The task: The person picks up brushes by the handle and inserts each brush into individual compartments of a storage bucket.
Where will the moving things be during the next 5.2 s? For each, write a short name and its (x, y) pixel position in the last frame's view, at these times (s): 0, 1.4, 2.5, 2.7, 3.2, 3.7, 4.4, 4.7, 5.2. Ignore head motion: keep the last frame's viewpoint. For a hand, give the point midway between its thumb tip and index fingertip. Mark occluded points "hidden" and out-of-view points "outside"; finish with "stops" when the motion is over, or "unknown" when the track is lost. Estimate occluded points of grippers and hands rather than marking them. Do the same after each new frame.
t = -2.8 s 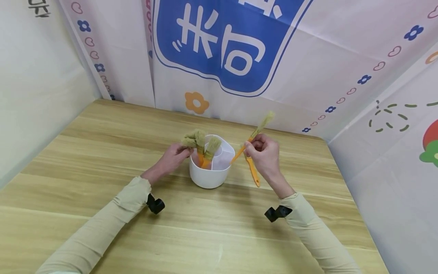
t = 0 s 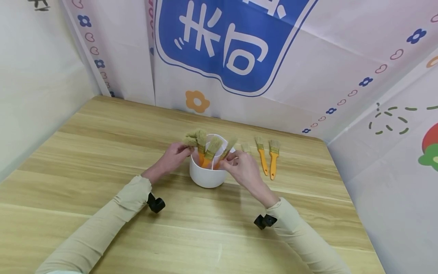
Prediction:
right hand: (218, 162) (249, 163) (266, 167) (267, 166) (268, 163) (268, 160) (273, 160) (270, 159) (264, 154)

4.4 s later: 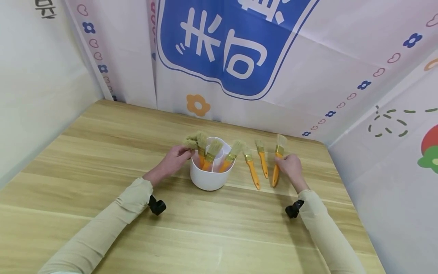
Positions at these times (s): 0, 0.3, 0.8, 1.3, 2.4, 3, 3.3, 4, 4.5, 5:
wide orange-handled paintbrush: (279, 158) (277, 157) (271, 153) (265, 147) (251, 142) (249, 144) (232, 152) (227, 156) stops
right hand: (273, 163) (270, 161) (263, 157) (257, 152) (241, 148) (237, 149) (225, 160) (218, 167) (219, 165) (221, 163)

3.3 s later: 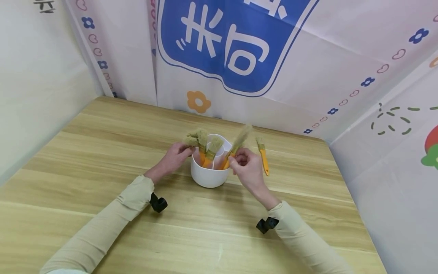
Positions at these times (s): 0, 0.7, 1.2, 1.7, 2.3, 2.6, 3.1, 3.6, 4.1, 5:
wide orange-handled paintbrush: (233, 150) (230, 154) (231, 154) (232, 155) (200, 146) stops
right hand: (226, 158) (219, 164) (220, 162) (222, 160) (229, 163) (234, 163) (252, 162) (258, 162) (260, 160) (258, 156)

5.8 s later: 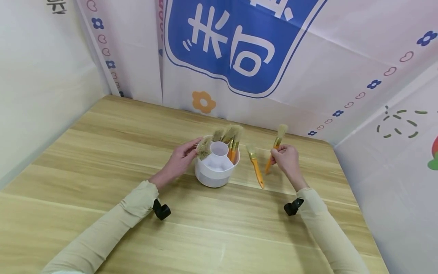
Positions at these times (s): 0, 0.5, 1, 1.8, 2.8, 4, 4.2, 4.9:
narrow orange-handled paintbrush: (276, 148) (272, 144) (265, 136) (233, 135) (220, 142) (219, 148) stops
right hand: (268, 152) (263, 147) (255, 136) (223, 143) (216, 151) (219, 151) (224, 151) (247, 153)

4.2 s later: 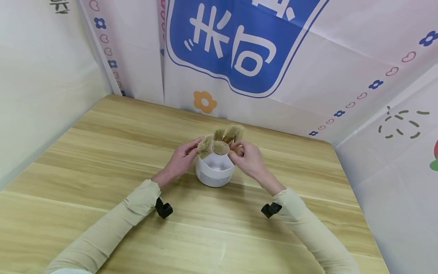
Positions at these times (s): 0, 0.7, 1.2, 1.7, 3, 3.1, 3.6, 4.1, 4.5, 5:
narrow orange-handled paintbrush: (257, 166) (257, 166) (257, 166) (257, 166) (260, 157) (261, 156) (263, 149) (261, 144) (257, 142) (255, 138)
right hand: (225, 151) (247, 153) (254, 159) (251, 164) (253, 160) (253, 157) (256, 151) (253, 147) (250, 144) (247, 142)

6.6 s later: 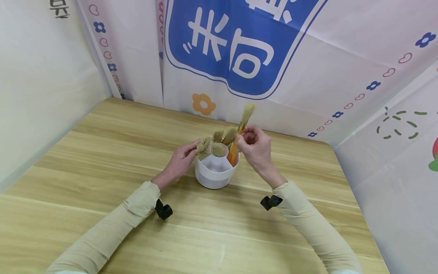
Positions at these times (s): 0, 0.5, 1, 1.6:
narrow orange-handled paintbrush: (240, 131) (238, 131) (227, 140) (225, 144)
right hand: (233, 135) (231, 135) (220, 147) (219, 152)

